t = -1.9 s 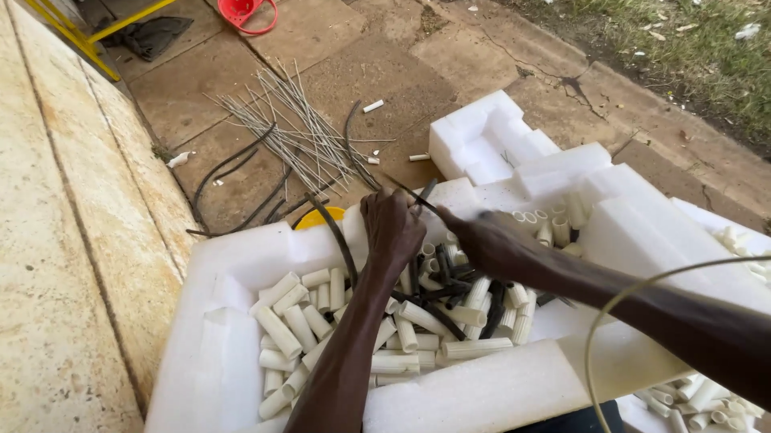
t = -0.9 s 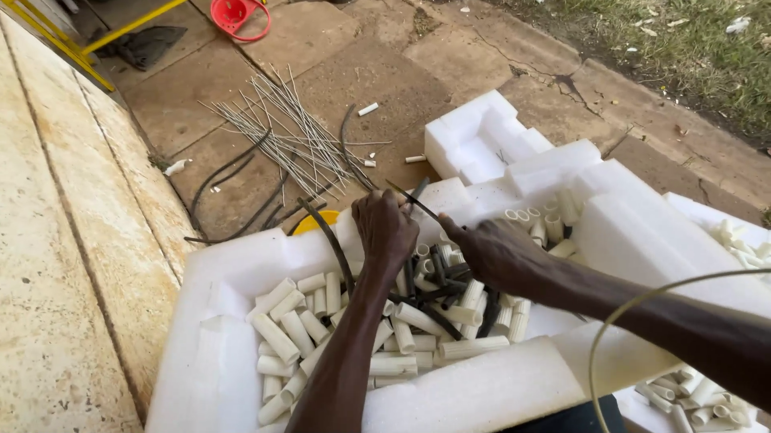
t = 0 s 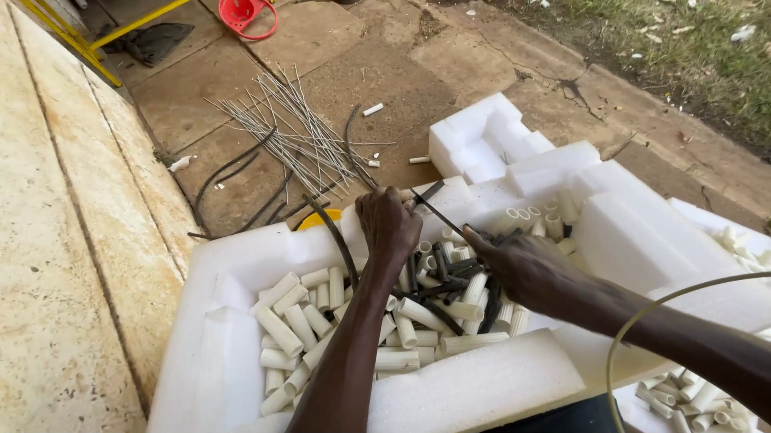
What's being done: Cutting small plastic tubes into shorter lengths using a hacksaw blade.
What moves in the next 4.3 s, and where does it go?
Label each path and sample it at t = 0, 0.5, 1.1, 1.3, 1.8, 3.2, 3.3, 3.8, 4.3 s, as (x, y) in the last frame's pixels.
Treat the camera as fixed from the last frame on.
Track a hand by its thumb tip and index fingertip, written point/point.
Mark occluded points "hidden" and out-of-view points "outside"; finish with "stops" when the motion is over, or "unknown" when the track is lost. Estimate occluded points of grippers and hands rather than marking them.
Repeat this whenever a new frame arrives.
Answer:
hacksaw blade: (464, 233) (468, 232) (458, 149) (453, 148) (444, 174) (427, 191) (427, 192) (416, 189) (416, 186)
short black tube piece: (431, 191) (428, 187) (435, 170) (435, 168) (421, 174) (408, 165) (408, 168) (419, 181) (419, 175)
left hand: (412, 205)/(407, 208) (413, 202)/(408, 204) (422, 184)/(419, 182) (410, 174)/(412, 168) (395, 167)/(404, 168) (406, 181)/(407, 189) (409, 184)/(405, 191) (421, 196)/(413, 199) (417, 189)/(409, 192)
right hand: (499, 264)/(467, 234) (499, 262)/(478, 241) (440, 144)/(450, 152) (443, 151)/(447, 173) (436, 169)/(434, 194) (440, 209)/(446, 208) (444, 210)/(445, 209) (434, 215)/(439, 213) (424, 205)/(434, 210)

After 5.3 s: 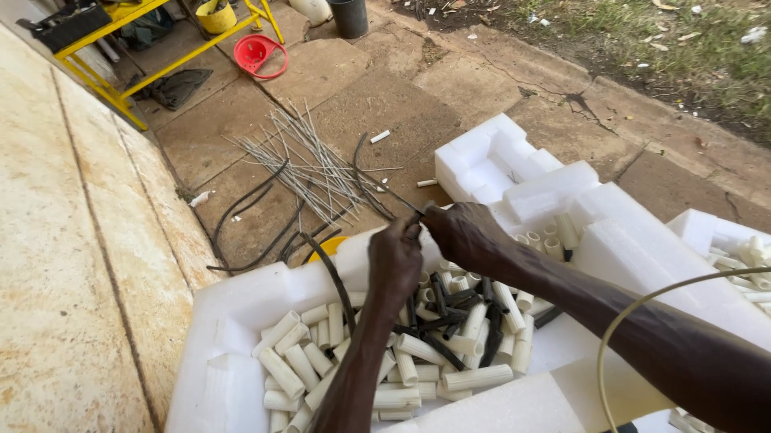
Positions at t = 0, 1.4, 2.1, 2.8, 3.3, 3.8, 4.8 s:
hacksaw blade: (416, 209) (416, 220) (413, 212) (416, 216) (437, 171) (445, 205) (436, 204)
long black tube: (341, 289) (342, 291) (337, 287) (336, 280) (334, 272) (337, 282) (340, 285)
short black tube piece: (425, 208) (411, 204) (414, 204) (406, 206) (426, 204) (428, 223) (427, 221)
left hand: (418, 226)/(423, 230) (402, 222)/(416, 232) (402, 221)/(416, 225) (399, 218)/(414, 227) (406, 221)/(428, 229) (419, 228)/(436, 227) (433, 220)/(440, 216)
right hand: (432, 231)/(434, 225) (426, 237)/(435, 238) (421, 225)/(435, 233) (425, 231)/(439, 238) (439, 189)/(443, 204) (424, 219)/(442, 229) (432, 209)/(439, 232)

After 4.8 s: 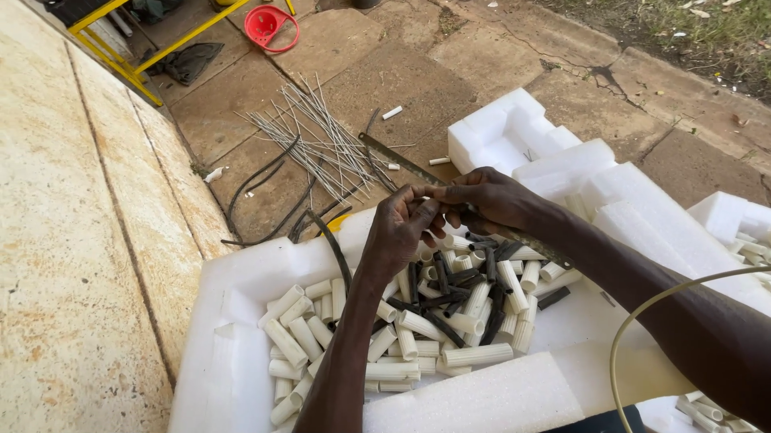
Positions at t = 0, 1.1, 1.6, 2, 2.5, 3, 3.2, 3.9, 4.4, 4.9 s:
hacksaw blade: (441, 184) (439, 176) (441, 196) (458, 160) (448, 171) (399, 210) (406, 210) (440, 181) (452, 175) (462, 167)
long black tube: (342, 265) (342, 260) (337, 265) (346, 351) (340, 346) (342, 352) (345, 348) (323, 340) (365, 224) (284, 330)
short black tube piece: (431, 202) (444, 228) hidden hidden hidden hidden hidden hidden hidden hidden
left hand: (437, 201)/(445, 197) (446, 199)/(459, 224) (473, 247)/(468, 259) (380, 183)/(385, 198) (347, 237)/(328, 235) (349, 257)/(329, 245) (357, 253)/(347, 238) (370, 245)/(371, 231) (349, 234)/(360, 228) (388, 220)/(388, 217)
right hand: (436, 189)/(443, 213) (435, 189)/(456, 215) (431, 212)/(462, 224) (444, 170)/(461, 193) (445, 187)/(461, 200) (418, 229)/(412, 222) (414, 225)/(418, 233) (433, 191)/(436, 210) (452, 190)/(441, 188) (462, 181)/(454, 183)

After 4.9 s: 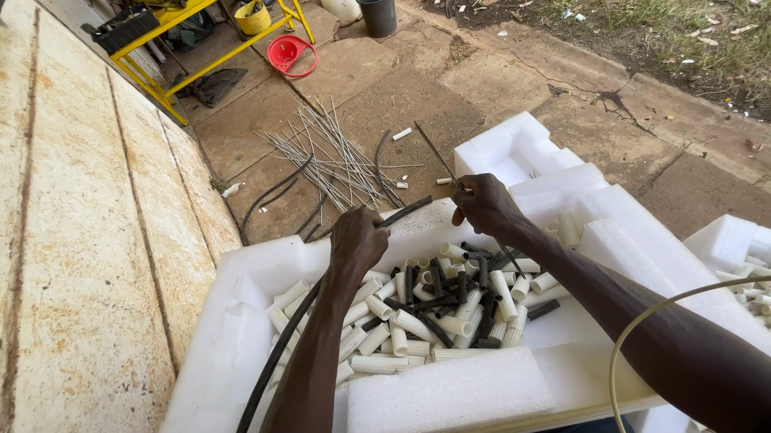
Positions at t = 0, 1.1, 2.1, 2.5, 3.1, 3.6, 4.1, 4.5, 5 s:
hacksaw blade: (458, 184) (418, 204) (408, 206) (412, 210) (414, 213) (418, 217) (408, 199) (418, 211) (427, 223)
long black tube: (287, 334) (307, 327) (307, 328) (312, 327) stops
left hand: (389, 233)/(389, 231) (400, 222)/(403, 218) (406, 212)/(404, 214) (404, 211)/(405, 211) (406, 213)/(404, 214) (408, 212)/(405, 212) stops
right hand: (457, 197)/(450, 199) (429, 225)/(424, 206) (427, 233)/(415, 211) (428, 236)/(417, 214) (432, 238)/(420, 222) (436, 242)/(423, 219) (421, 223)/(408, 205) (439, 230)/(431, 221) (445, 239)/(439, 234)

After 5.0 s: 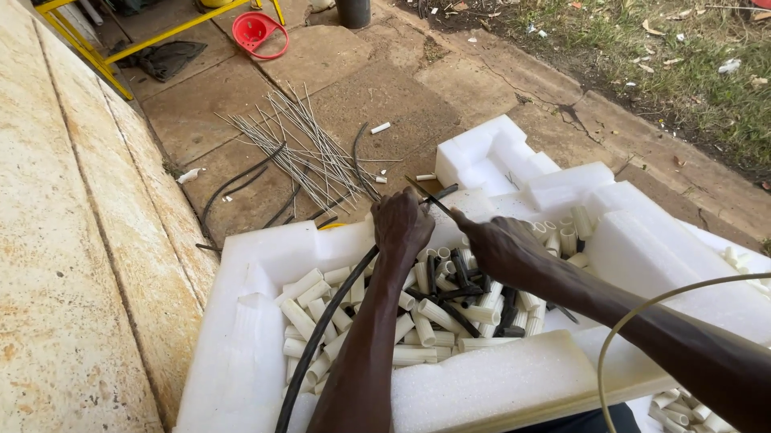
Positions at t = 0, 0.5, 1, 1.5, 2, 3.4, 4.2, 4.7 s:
hacksaw blade: (451, 214) (430, 198) (458, 218) (441, 204) (431, 196) (433, 201) (437, 198) (430, 196)
right hand: (471, 231)/(459, 226) (452, 226)/(433, 206) (474, 235)/(474, 243) (459, 221)/(450, 221) (445, 220)/(438, 216) (449, 228)/(439, 222) (452, 216)/(448, 221) (450, 217)/(439, 213)

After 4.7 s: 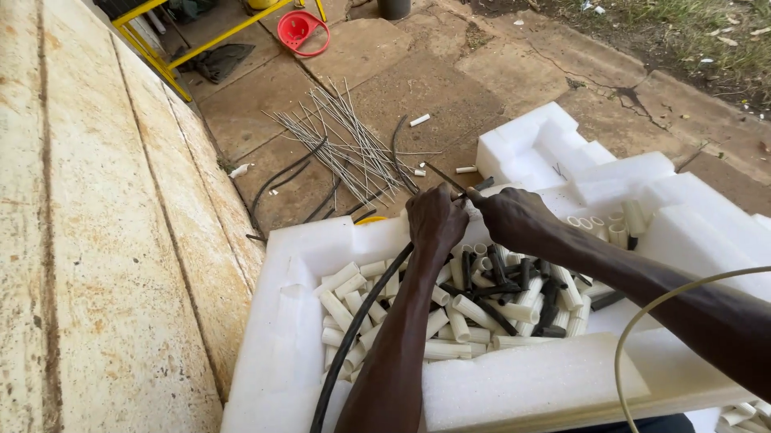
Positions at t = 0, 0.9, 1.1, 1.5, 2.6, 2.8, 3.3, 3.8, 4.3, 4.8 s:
hacksaw blade: (465, 191) (499, 220) (464, 192) (495, 218) (472, 196) (509, 230) (491, 210) (469, 197) (473, 200) (502, 216)
long black tube: (354, 327) (360, 309) stops
right hand: (486, 213)/(474, 208) (522, 255)/(507, 233) (481, 223)/(470, 213) (523, 254)/(506, 232) (490, 225)/(482, 222) (532, 257)/(524, 253) (505, 227)/(504, 239) (484, 228)/(480, 228) (488, 235)/(484, 230) (518, 241)/(507, 233)

